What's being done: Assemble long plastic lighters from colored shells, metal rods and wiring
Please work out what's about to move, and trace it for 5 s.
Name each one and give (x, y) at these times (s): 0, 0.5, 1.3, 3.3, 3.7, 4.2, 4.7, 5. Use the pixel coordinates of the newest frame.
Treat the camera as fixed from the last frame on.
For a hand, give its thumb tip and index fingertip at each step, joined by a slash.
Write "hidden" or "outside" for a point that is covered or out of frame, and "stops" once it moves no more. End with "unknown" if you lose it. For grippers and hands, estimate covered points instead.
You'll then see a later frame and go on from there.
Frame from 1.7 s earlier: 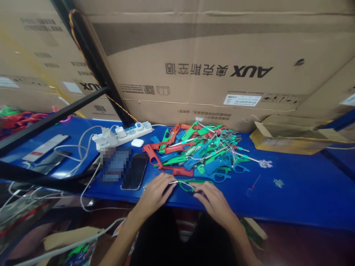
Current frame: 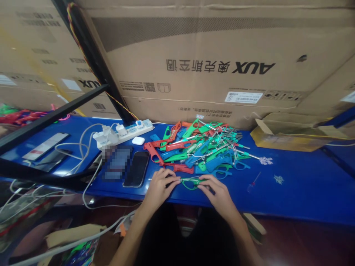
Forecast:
metal rod with wire: (180, 180) (180, 179) (180, 180) hidden (157, 182) stops
right hand: (200, 185)/(198, 187) (201, 187)/(198, 185) (201, 194)/(196, 183) (207, 193)/(201, 186) stops

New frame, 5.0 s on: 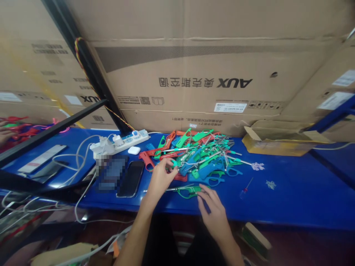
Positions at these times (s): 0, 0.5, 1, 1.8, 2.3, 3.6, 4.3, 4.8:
metal rod with wire: (169, 190) (169, 190) (169, 190) (169, 190) (169, 190) (149, 199) stops
small teal plastic trigger: (174, 163) (182, 194) (185, 195) (186, 193) (186, 192) (189, 192) stops
left hand: (175, 166)/(172, 166) (185, 196)/(180, 191) (182, 191)/(184, 191) (181, 190)/(182, 190) (183, 188)/(183, 191) stops

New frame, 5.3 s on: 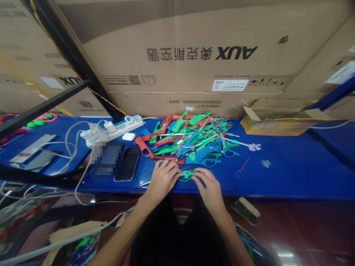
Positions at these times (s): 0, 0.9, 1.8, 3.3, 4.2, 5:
metal rod with wire: (146, 183) (146, 184) (146, 183) (148, 182) (150, 180) (173, 171)
left hand: (183, 172)/(181, 174) (184, 173)/(181, 173) (184, 172)/(182, 173) (183, 171)/(182, 173) (182, 171)/(185, 171) (172, 174)/(175, 171)

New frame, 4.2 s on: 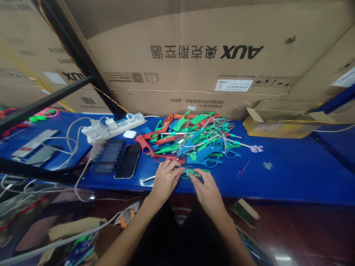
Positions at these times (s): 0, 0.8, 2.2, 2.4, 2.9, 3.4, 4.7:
metal rod with wire: (150, 179) (174, 171) (169, 173) (169, 172) (169, 173) (168, 174) (175, 171)
left hand: (183, 170)/(185, 170) (172, 173)/(176, 170) (174, 175)/(173, 173) (174, 174)/(173, 171) (174, 175)/(175, 174) (174, 176)/(174, 174) (175, 171)/(176, 174)

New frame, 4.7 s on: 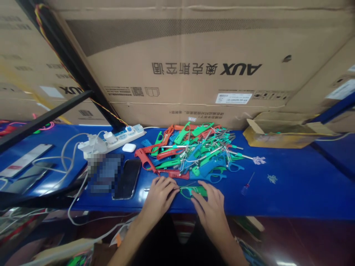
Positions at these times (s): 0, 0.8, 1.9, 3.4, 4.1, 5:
metal rod with wire: (177, 188) (170, 188) stops
clear lighter fuel tank: hidden hidden (164, 188) (184, 208) (187, 215) (195, 221)
left hand: (178, 189)/(179, 191) (191, 150)/(194, 151) (164, 185)/(160, 175) (188, 213)/(191, 205) (195, 222)/(193, 217) (206, 233)/(202, 223)
right hand: (196, 198)/(191, 193) (230, 187)/(228, 180) (265, 160)/(264, 161) (197, 204)/(195, 209) (198, 215)/(198, 224) (210, 229)/(206, 233)

